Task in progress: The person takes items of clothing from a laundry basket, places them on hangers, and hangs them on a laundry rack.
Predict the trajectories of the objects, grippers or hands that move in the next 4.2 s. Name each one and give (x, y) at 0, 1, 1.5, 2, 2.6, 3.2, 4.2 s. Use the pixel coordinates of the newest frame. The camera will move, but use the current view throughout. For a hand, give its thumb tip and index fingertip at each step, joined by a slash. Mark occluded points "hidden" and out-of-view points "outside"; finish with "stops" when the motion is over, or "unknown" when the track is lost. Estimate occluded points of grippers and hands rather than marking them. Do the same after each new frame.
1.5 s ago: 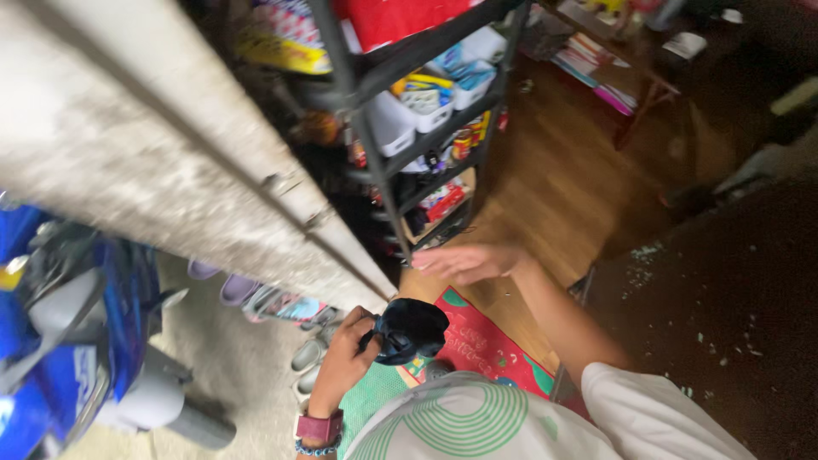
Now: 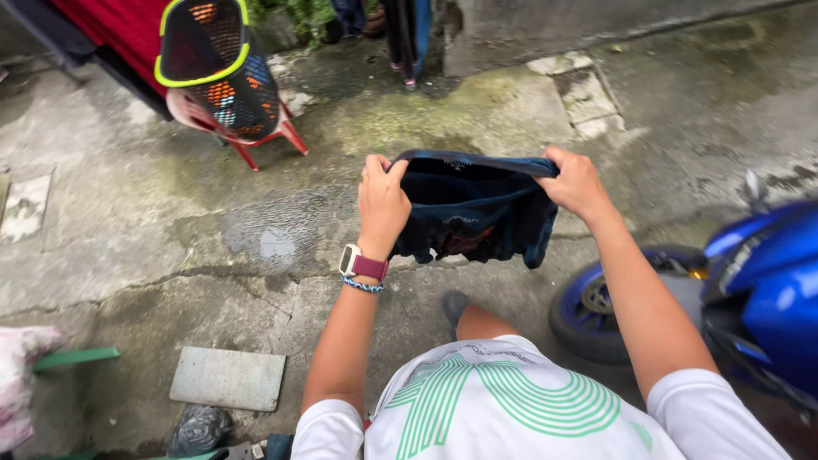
dark blue printed T-shirt: (473, 211) (333, 96) outside outside outside outside outside
left hand: (393, 187)/(403, 163) (235, 59)/(239, 35) outside outside outside outside outside
right hand: (534, 174)/(546, 168) (395, 46)/(404, 47) outside outside outside outside outside

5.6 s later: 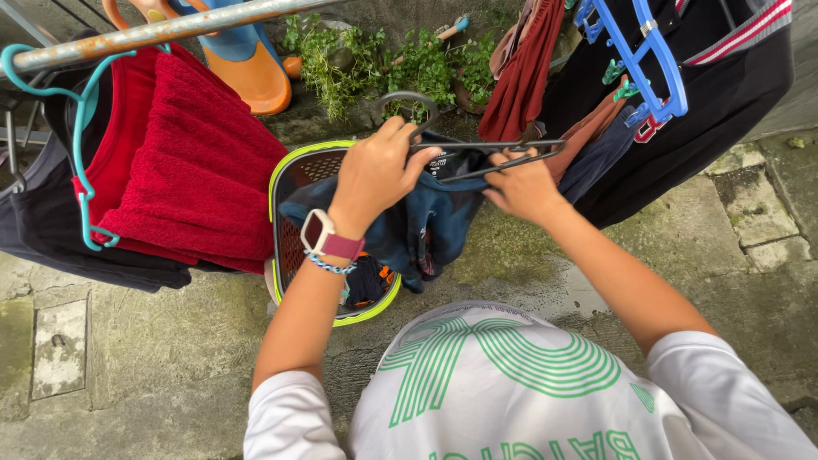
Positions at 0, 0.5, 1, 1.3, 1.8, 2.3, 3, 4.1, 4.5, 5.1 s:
dark blue printed T-shirt: (428, 217) (416, 202) (439, 200) (449, 203) (496, 189) (557, 211) (694, 293) (599, 119) (586, 191) (586, 191)
black plastic hanger: (454, 151) (411, 147) (453, 142) (487, 151) (568, 109) (674, 137) outside (698, 2) (643, 22) (643, 22)
blue clip hanger: (636, 49) (636, 49) (636, 49) (636, 49) (636, 49) (636, 49) (600, 29) (617, 37) (596, 42) (582, 70)
black varsity jacket: (697, 109) (697, 109) (697, 109) (697, 109) (697, 109) (697, 109) (697, 109) (652, 73) (640, 63) (674, 131)
left hand: (437, 152)/(415, 136) (387, 151)/(362, 149) (436, 144)/(415, 131) (476, 158)/(463, 137) (365, 145)/(374, 132) (398, 189)/(393, 183) (613, 100)/(667, 73) (556, 135)/(606, 106) (542, 159)/(577, 121) (497, 233)/(514, 208)
right hand: (488, 195)/(491, 179) (528, 170)/(528, 161) (491, 198)/(472, 190) (509, 159)/(503, 135) (595, 125)/(595, 116) (699, 170)/(699, 163) outside (674, 31)/(670, 33) (636, 65)/(638, 58) (583, 231)/(576, 215)

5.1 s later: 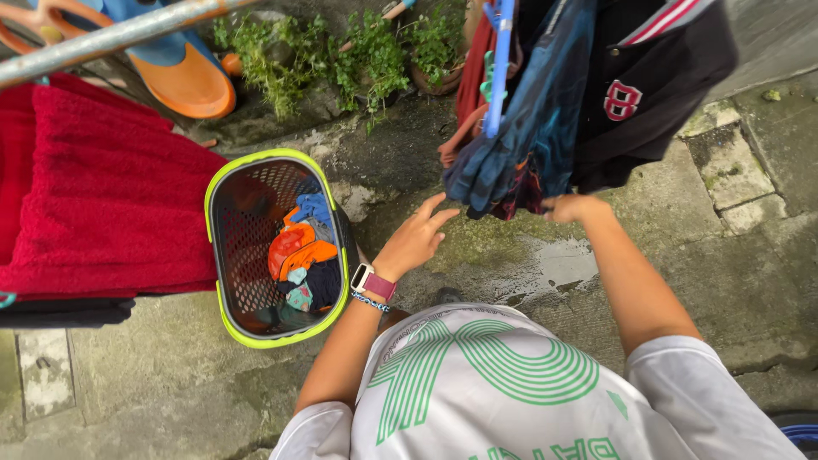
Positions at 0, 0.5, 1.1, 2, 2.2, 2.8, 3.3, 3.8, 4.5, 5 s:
orange cloth with black strips: (297, 252) (297, 252) (297, 252) (297, 252) (284, 254) (255, 277) (307, 254) (269, 253) (298, 225) (300, 224)
left hand: (441, 239)/(456, 212) (378, 283)/(383, 263) (240, 301)/(240, 281) (309, 289)/(312, 277) (309, 296)/(308, 284) (287, 271)/(286, 252) (257, 247)/(281, 229) (197, 202)/(239, 192) (177, 225)/(247, 211) (240, 219)/(263, 199)
right hand: (544, 220)/(539, 202) (415, 263)/(401, 240) (312, 280)/(298, 259) (318, 284)/(304, 274) (321, 283)/(304, 272) (320, 275)/(321, 273) (343, 200)/(330, 207) (353, 186)/(342, 174) (389, 136)/(319, 137) (324, 181)/(274, 195)

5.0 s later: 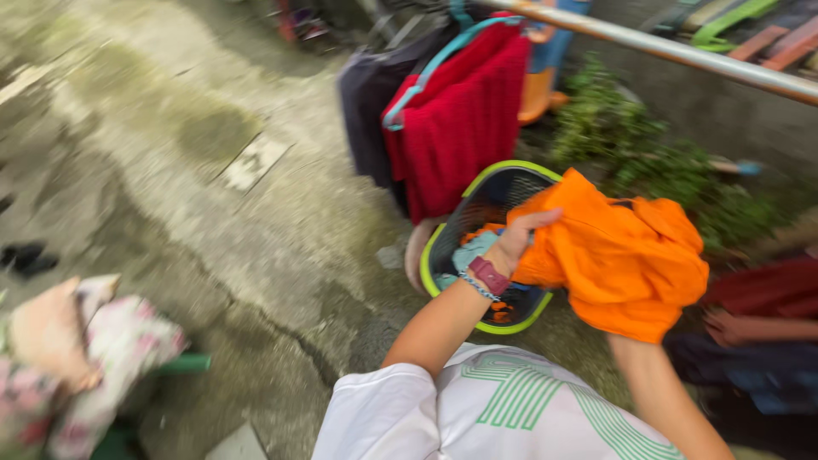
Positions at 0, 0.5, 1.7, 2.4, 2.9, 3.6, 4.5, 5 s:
orange cloth with black strips: (613, 256) (576, 202) (596, 236) (611, 242) (602, 291) (654, 277) (623, 237) (622, 232)
left hand: (549, 210)/(573, 212) (440, 192)/(492, 195) (582, 208)/(602, 207) (561, 200)/(580, 198) (635, 270)/(609, 266) (582, 217)/(589, 208) (506, 129)/(498, 125) (501, 133)/(500, 138)
right hand: (683, 249)/(608, 221) (626, 178)/(557, 161) (723, 261)/(727, 258) (800, 291)/(755, 306) (683, 251)/(679, 211) (729, 293)/(750, 289) outside outside

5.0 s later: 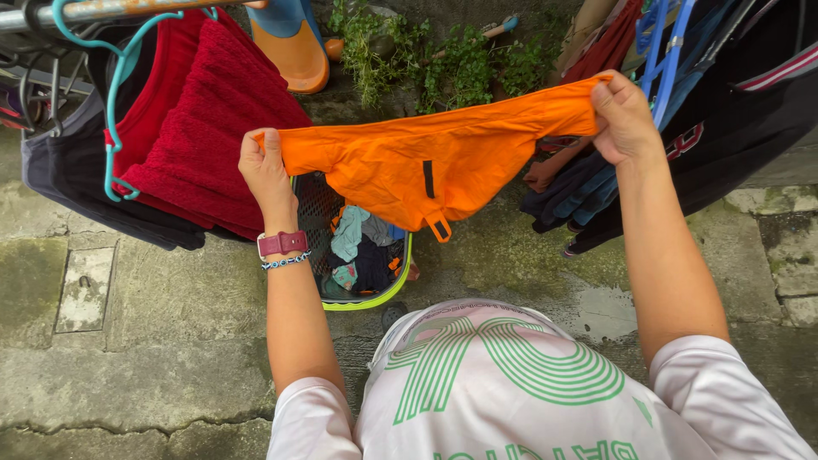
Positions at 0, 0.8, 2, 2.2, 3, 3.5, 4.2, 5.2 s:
orange cloth with black strips: (428, 160) (540, 205) (548, 188) (530, 197) (581, 183) stops
blue clip hanger: (665, 51) (665, 51) (668, 26) (671, 30) (681, 61) stops
left hand: (271, 130)/(276, 135) (535, 150)/(538, 141) (618, 80)/(618, 78) (629, 85)/(632, 82) (612, 148)/(624, 98) (555, 186)/(555, 142) (406, 260)/(398, 232) (357, 275)/(355, 259)
right hand: (597, 89)/(592, 83) (545, 138)/(546, 129) (658, 119)/(666, 110) (655, 123)/(660, 132) (613, 161)/(669, 126) (552, 195)/(575, 147) (430, 256)/(418, 220) (369, 252)/(363, 238)

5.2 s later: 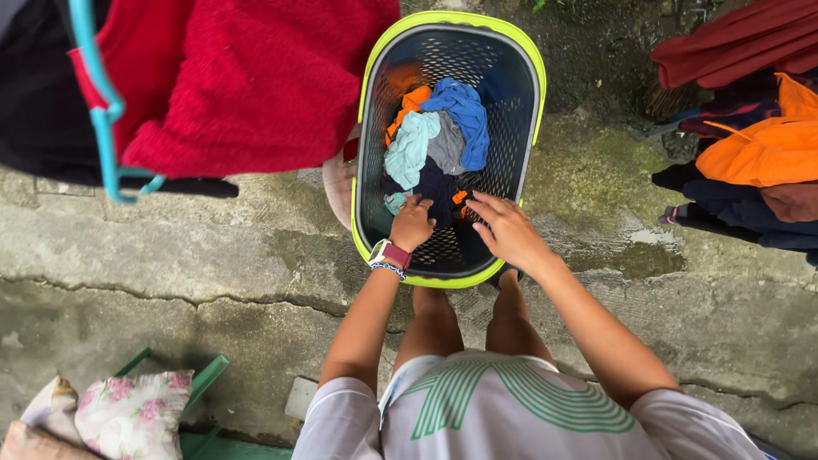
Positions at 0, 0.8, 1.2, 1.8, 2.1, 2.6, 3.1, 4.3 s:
mint green underwear: (409, 148) (409, 148) (420, 142) (500, 219) (579, 226) (627, 293) outside outside
left hand: (432, 223)/(429, 200) (416, 211)/(413, 199) (425, 176)/(421, 164) (532, 194)/(524, 183) (541, 235)/(541, 217) (680, 278)/(654, 267) (666, 238)/(724, 226) (712, 267)/(662, 223)
right hand: (478, 227)/(471, 203) (459, 222)/(453, 204) (463, 220)/(457, 197) (520, 208)/(527, 194) (693, 174)/(646, 191) outside/(739, 281) outside outside

